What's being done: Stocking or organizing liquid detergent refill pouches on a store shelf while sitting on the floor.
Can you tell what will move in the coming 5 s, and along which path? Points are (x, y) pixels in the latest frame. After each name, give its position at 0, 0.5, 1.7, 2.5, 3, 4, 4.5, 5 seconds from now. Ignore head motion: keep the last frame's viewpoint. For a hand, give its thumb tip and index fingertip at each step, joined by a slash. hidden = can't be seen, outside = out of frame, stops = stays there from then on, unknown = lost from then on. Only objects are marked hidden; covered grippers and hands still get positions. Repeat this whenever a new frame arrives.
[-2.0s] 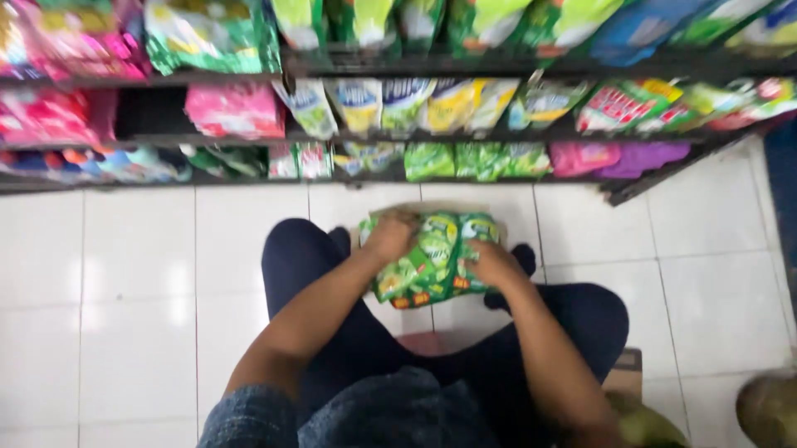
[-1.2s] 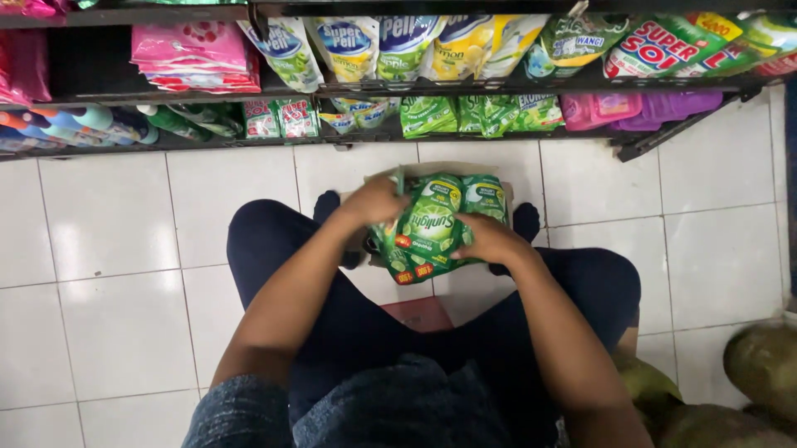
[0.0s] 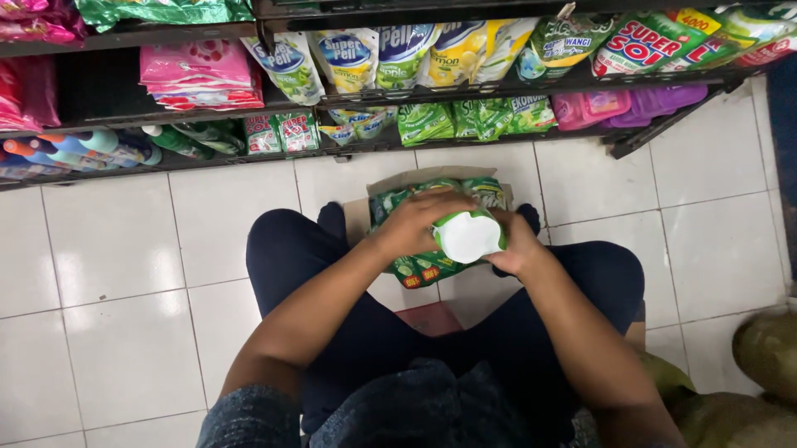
light green Ekonomi pouch: (470, 234) (466, 225) (481, 210) (610, 157) outside outside outside outside
left hand: (457, 243)/(474, 204) (439, 226)/(446, 207) (416, 183)/(438, 217) (523, 183)/(563, 122) outside unknown
right hand: (491, 211)/(472, 211) (493, 236)/(505, 190) (510, 208)/(524, 222) (731, 287)/(700, 173) outside outside outside outside

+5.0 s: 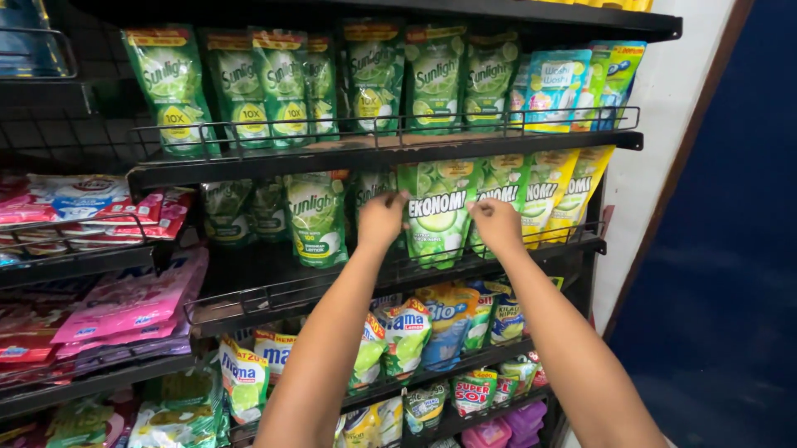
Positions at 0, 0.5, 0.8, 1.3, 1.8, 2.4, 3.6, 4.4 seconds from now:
left hand: (407, 194)/(403, 199) (408, 220)/(403, 219) (410, 220)/(405, 216) (409, 223)/(404, 218) outside/(406, 447) outside outside outside
right hand: (467, 205)/(475, 209) (471, 215)/(475, 215) (476, 216)/(480, 217) (487, 219)/(492, 221) (433, 400)/(436, 409) outside outside outside

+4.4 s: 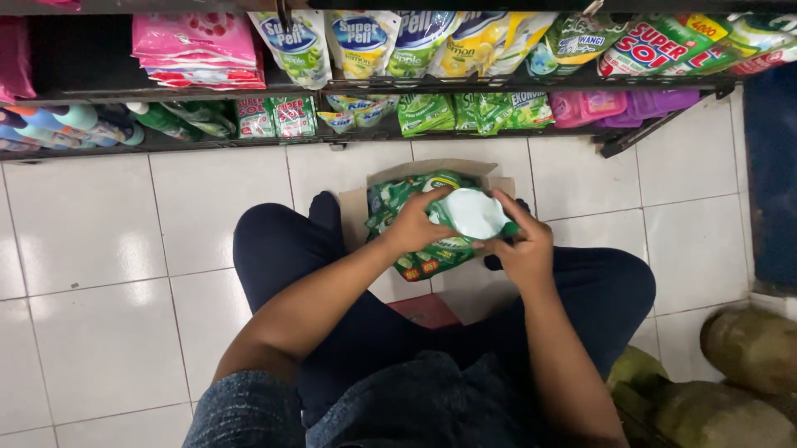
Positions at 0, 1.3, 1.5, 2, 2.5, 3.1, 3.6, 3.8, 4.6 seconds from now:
green Sunlight pouch: (473, 215) (545, 223) (595, 219) hidden hidden hidden hidden hidden hidden
left hand: (456, 234)/(453, 189) (526, 183)/(532, 177) (520, 171)/(531, 162) unknown
right hand: (482, 239)/(495, 194) (555, 282)/(488, 217) (607, 269)/(561, 187) outside unknown

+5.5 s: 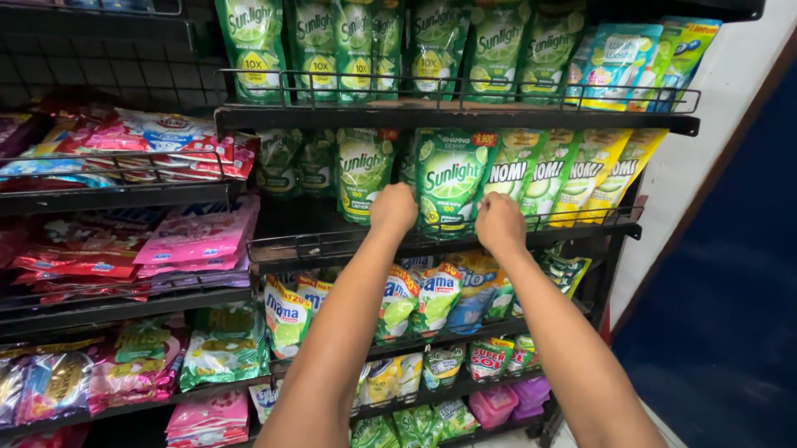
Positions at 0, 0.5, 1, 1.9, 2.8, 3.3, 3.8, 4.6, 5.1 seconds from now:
left hand: (410, 203)/(408, 200) (414, 208)/(407, 208) (419, 426)/(422, 414) outside outside outside outside outside/(351, 431) outside
right hand: (482, 203)/(485, 206) (484, 207)/(487, 209) (442, 399)/(440, 398) outside outside outside outside outside outside

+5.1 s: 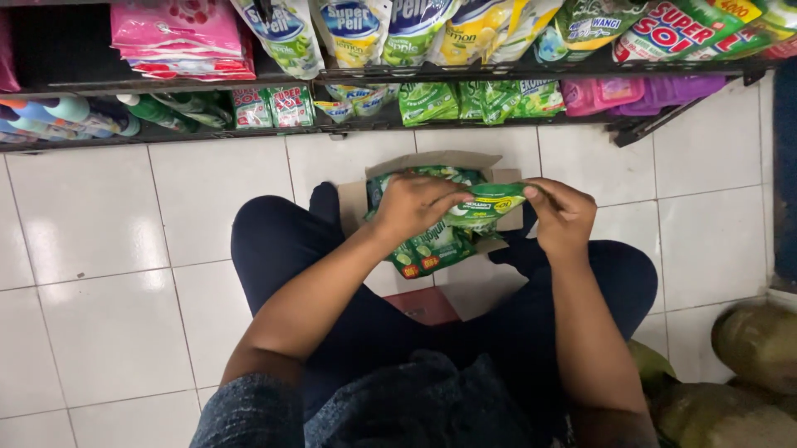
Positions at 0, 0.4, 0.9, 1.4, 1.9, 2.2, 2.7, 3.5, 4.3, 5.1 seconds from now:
green Sunlight pouch: (483, 204) (476, 210) (504, 198) outside hidden hidden hidden hidden hidden hidden
left hand: (467, 199)/(463, 193) (460, 213)/(455, 192) (485, 184)/(491, 162) (607, 98)/(626, 73) unknown
right hand: (526, 187)/(527, 181) (519, 199)/(511, 190) (511, 223)/(534, 215) (752, 227)/(790, 94) unknown

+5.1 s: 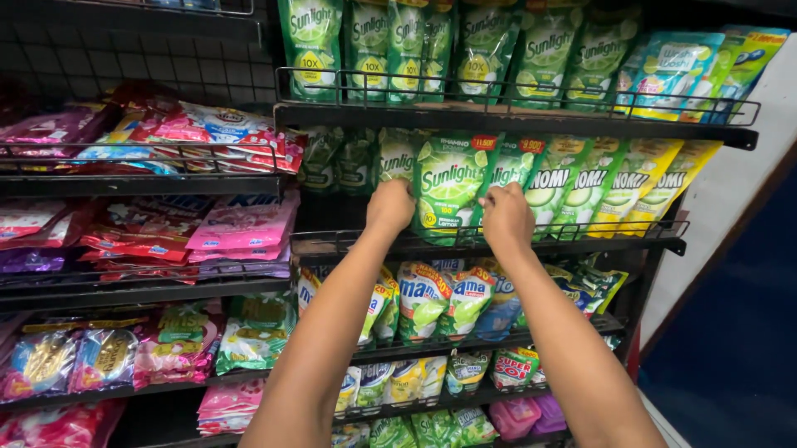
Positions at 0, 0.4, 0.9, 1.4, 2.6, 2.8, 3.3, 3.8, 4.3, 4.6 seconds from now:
green Sunlight pouch: hidden hidden hidden hidden outside outside outside outside outside (437, 442)
left hand: (411, 200)/(411, 194) (410, 199)/(410, 192) (410, 201)/(410, 196) (440, 288)/(436, 272) outside outside outside outside outside outside/(405, 430)
right hand: (485, 199)/(488, 200) (485, 196)/(486, 196) (484, 199)/(489, 200) (464, 294)/(469, 296) outside outside outside outside outside (455, 439)/(451, 433)

